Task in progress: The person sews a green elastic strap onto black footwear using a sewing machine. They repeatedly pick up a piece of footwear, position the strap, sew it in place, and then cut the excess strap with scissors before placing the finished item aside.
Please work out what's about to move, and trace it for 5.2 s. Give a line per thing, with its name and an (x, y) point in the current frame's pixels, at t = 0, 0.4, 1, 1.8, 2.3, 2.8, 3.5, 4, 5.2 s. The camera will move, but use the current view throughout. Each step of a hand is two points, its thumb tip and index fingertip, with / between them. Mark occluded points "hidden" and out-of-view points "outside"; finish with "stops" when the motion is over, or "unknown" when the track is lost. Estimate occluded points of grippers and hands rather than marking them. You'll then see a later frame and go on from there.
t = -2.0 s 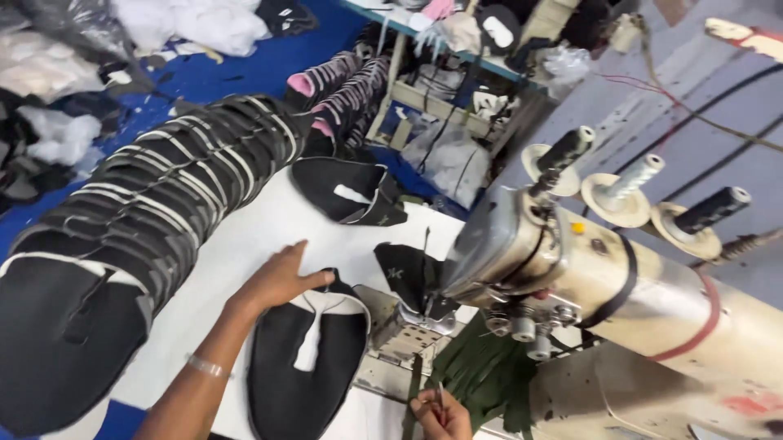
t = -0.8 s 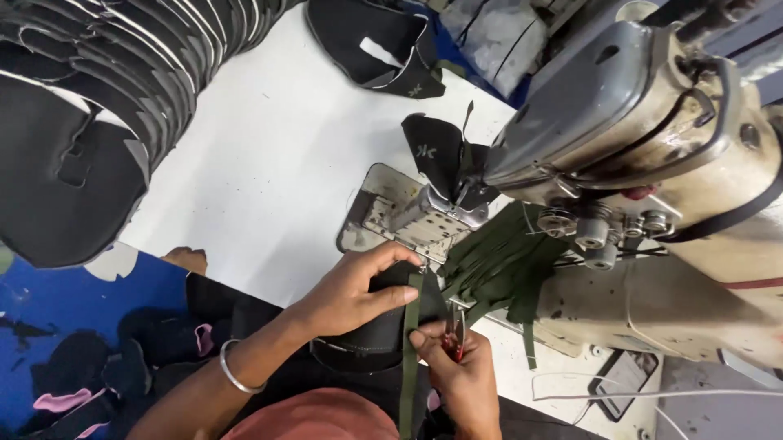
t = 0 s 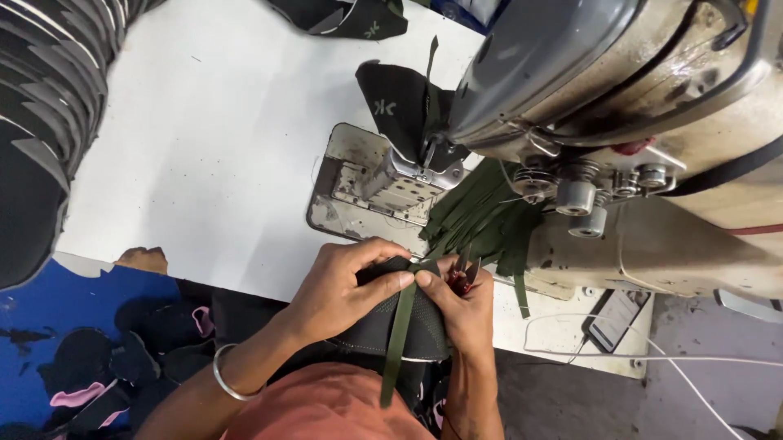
black shoe upper: (398, 318) (392, 316) (396, 248) (391, 237) (395, 225) (402, 208) (401, 210) (387, 223) (444, 204)
black shoe upper: (404, 110) (404, 110) (404, 110) (404, 110) (404, 110) (404, 110) (404, 110) (404, 110) (331, 94)
green elastic strap: (398, 336) (394, 334) (400, 241) (396, 232) (421, 241) (417, 223) (411, 216) (387, 228) (467, 163)
red-handled thread snips: (462, 275) (465, 270) (483, 198) (465, 232) (454, 252) (457, 251) (487, 298) (446, 229) (464, 294)
left hand: (407, 280)/(406, 256) (403, 271)/(404, 248) (421, 188)/(421, 173) (418, 183)/(408, 165) (407, 236)/(422, 220) (409, 246)/(414, 229) (402, 224)/(411, 208) (389, 173)/(404, 142) (339, 82)/(304, 47)
right hand: (422, 277)/(432, 287) (422, 268)/(432, 276) (435, 191)/(459, 198) (653, 281)/(713, 284) (456, 244)/(444, 190) (462, 254)/(452, 184) (446, 247)/(471, 218) (405, 203)/(438, 193) (506, 276)/(462, 269)

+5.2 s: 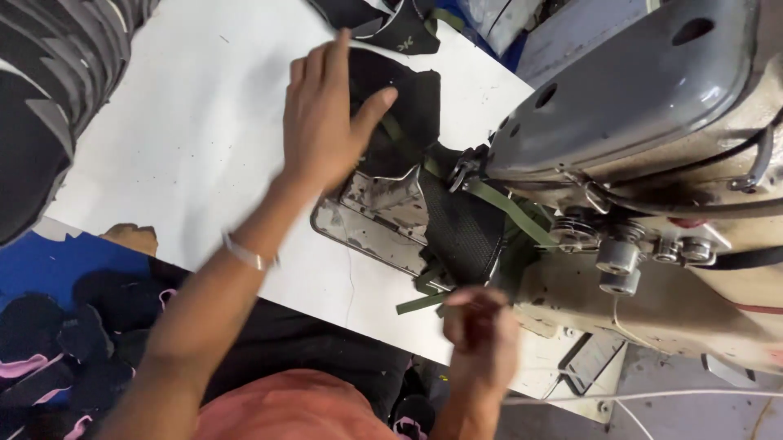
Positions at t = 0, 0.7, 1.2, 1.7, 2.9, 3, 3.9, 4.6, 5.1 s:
black shoe upper: (462, 230) (462, 230) (462, 230) (476, 217) (439, 131) stops
black shoe upper: (391, 112) (348, 65) (374, 61) (381, 68) stops
black shoe upper: (27, 159) (27, 159) (27, 159) (27, 159) (27, 159) (27, 159) (286, 279) hidden hidden
green elastic strap: hidden hidden hidden hidden hidden hidden hidden (533, 332) (552, 361)
red-handled thread snips: (475, 328) (416, 204) (414, 204) (534, 274) hidden hidden hidden hidden hidden
left hand: (390, 101)/(362, 61) (399, 127)/(388, 111) (421, 107)/(422, 92) (443, 173)/(459, 152) (333, 202)/(320, 155) (165, 167)/(71, 124) (321, 259)/(298, 241) unknown
right hand: (520, 316)/(474, 302) (439, 185)/(410, 204) (435, 174)/(412, 202) (502, 250)/(535, 232) (624, 361)/(654, 342) (530, 229)/(532, 235) (523, 247)/(526, 250) (564, 341)/(556, 342) (610, 368)/(607, 361)

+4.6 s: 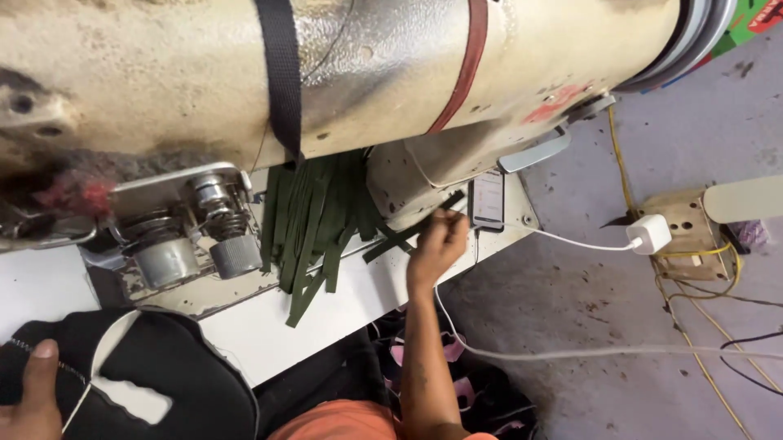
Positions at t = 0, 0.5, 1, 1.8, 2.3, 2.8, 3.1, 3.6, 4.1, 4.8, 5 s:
black shoe upper: hidden hidden (127, 361) (138, 350) outside outside outside outside outside outside (2, 429)
green elastic strap: (412, 229) (472, 221) (473, 219) (405, 245) (326, 378) (195, 404) (180, 399) (208, 408) (208, 411) (155, 334) (151, 331)
red-handled thread snips: hidden hidden hidden hidden hidden (256, 343) (246, 347) (261, 306) (257, 303) (209, 244) (197, 243)
right hand: (441, 212)/(436, 219) (513, 187)/(511, 181) (508, 188)/(503, 190) (427, 225)/(428, 227) (328, 361)/(337, 349) (225, 369)/(231, 370) (214, 372)/(219, 351) (232, 352)/(239, 328) (224, 347)/(237, 330) (163, 276)/(190, 259) (148, 274)/(179, 255)

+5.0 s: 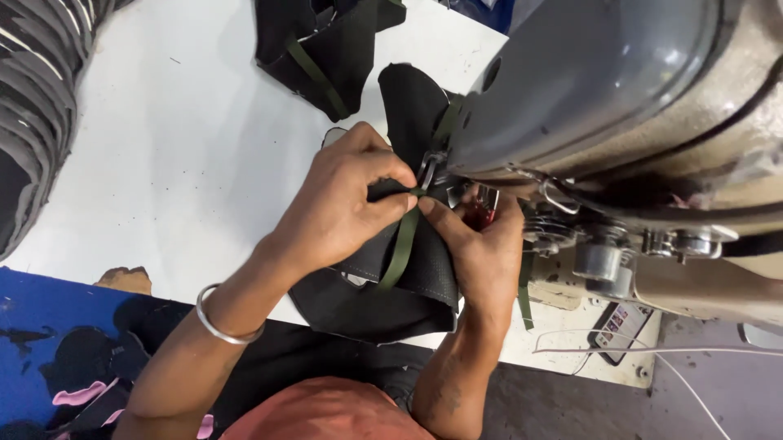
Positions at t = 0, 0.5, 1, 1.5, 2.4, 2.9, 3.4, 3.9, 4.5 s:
black shoe upper: (382, 269) (389, 259) (384, 240) (389, 231) (386, 221) (383, 222) (368, 220) (371, 235) (438, 221)
green elastic strap: (401, 244) (412, 230) (422, 198) (423, 251) (410, 237) (414, 242) (403, 248) (391, 245) (454, 176)
red-handled thread snips: (485, 205) (464, 239) (446, 270) (458, 261) (448, 247) (448, 226) (449, 261) (455, 236) hidden
left hand: (410, 206)/(410, 187) (420, 195)/(412, 175) (384, 255)/(414, 242) (416, 249)/(424, 234) (393, 233)/(409, 222) (398, 241)/(405, 225) (387, 247)/(397, 233) (386, 198)/(400, 177) (418, 192)/(416, 157)
right hand: (426, 200)/(458, 203) (685, 320)/(712, 327) (431, 263)/(440, 207) (441, 240)/(448, 199) (457, 256)/(444, 188) (461, 236)/(442, 172) (427, 233)/(450, 201) (411, 208)/(443, 194) (470, 181)/(472, 160)

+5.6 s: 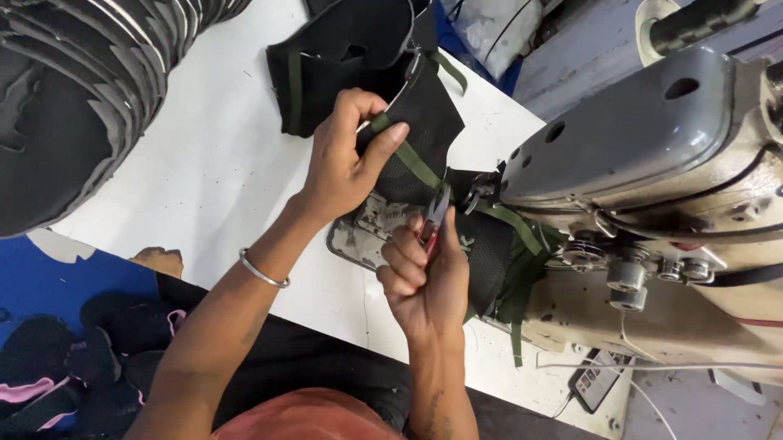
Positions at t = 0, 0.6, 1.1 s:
black shoe upper: (414, 134) (461, 63) (452, 83)
black shoe upper: (483, 251) (483, 251) (471, 171)
green elastic strap: (410, 156) (457, 68) (492, 84)
red-handled thread snips: (434, 220) (483, 336) hidden
left hand: (401, 126)/(380, 113) (437, 55)/(426, 33) (461, 229)/(476, 189)
right hand: (454, 208)/(420, 225) (446, 305)/(478, 297) (489, 231)/(537, 211)

